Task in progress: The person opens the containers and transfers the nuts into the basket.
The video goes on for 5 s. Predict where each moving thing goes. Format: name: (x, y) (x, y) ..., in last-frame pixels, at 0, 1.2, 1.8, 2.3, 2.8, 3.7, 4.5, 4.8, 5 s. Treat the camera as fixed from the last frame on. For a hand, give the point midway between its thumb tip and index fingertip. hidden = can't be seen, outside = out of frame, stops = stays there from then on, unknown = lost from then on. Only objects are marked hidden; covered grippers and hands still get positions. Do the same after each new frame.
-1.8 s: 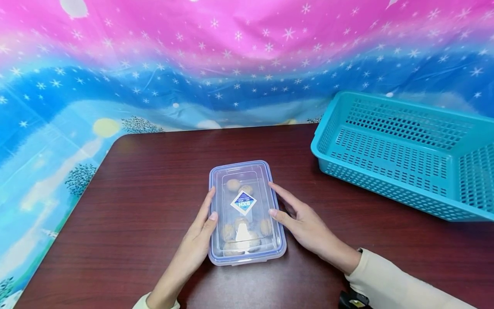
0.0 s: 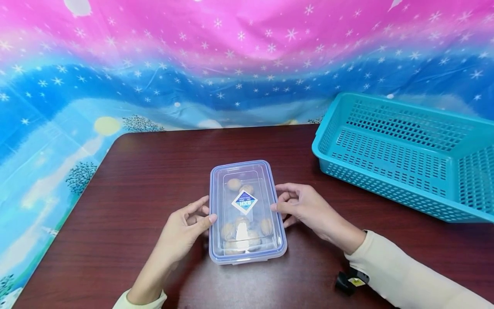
clear plastic lid with blue seal: (245, 209) (246, 208) (247, 199) (249, 194) (253, 187) (258, 162) (262, 180) (260, 183) (258, 185)
left hand: (215, 206) (217, 209) (216, 202) (217, 198) (221, 195) (220, 182) stops
right hand: (275, 197) (274, 198) (278, 189) (279, 187) (284, 182) (293, 164) (292, 170) stops

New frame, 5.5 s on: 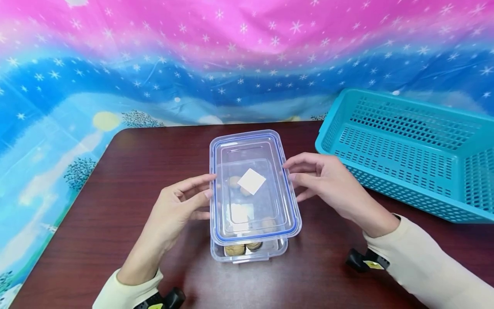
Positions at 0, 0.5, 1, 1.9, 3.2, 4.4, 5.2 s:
clear plastic lid with blue seal: (252, 184) (234, 177) (201, 164) (175, 156) (181, 167) stops
left hand: (217, 185) (197, 171) (167, 158) (149, 150) (157, 163) (179, 159) (220, 212)
right hand: (287, 173) (268, 155) (234, 143) (205, 140) (206, 156) (224, 151) (241, 185)

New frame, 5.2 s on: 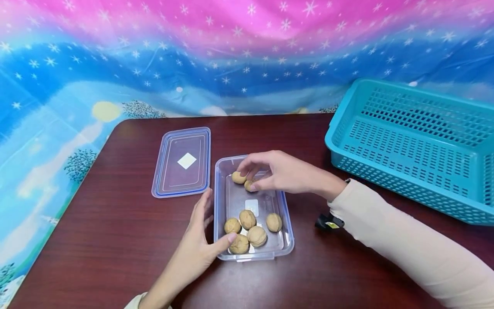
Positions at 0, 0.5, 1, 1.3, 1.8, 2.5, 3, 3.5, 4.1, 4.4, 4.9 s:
walnut: (248, 219) (248, 219) (248, 219) (248, 219) (247, 219) (246, 214) (243, 209) (241, 203) (278, 165) (308, 140) (351, 110)
left hand: (224, 210) (229, 219) stops
right hand: (246, 182) (243, 202) (242, 212) (244, 216) (247, 220) (245, 217) (243, 212) (242, 205) (276, 167) (307, 140) (355, 109)

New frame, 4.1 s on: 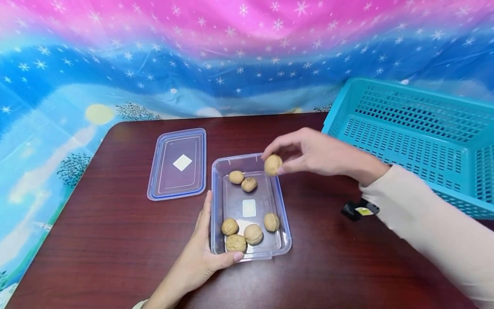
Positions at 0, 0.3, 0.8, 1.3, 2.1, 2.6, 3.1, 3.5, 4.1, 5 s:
walnut: (273, 165) (302, 138) (344, 108) (355, 109) (350, 127) stops
right hand: (271, 167) (302, 139) (349, 107) (360, 107) (349, 123) (350, 122) (353, 117) (352, 99) (334, 99) (264, 162)

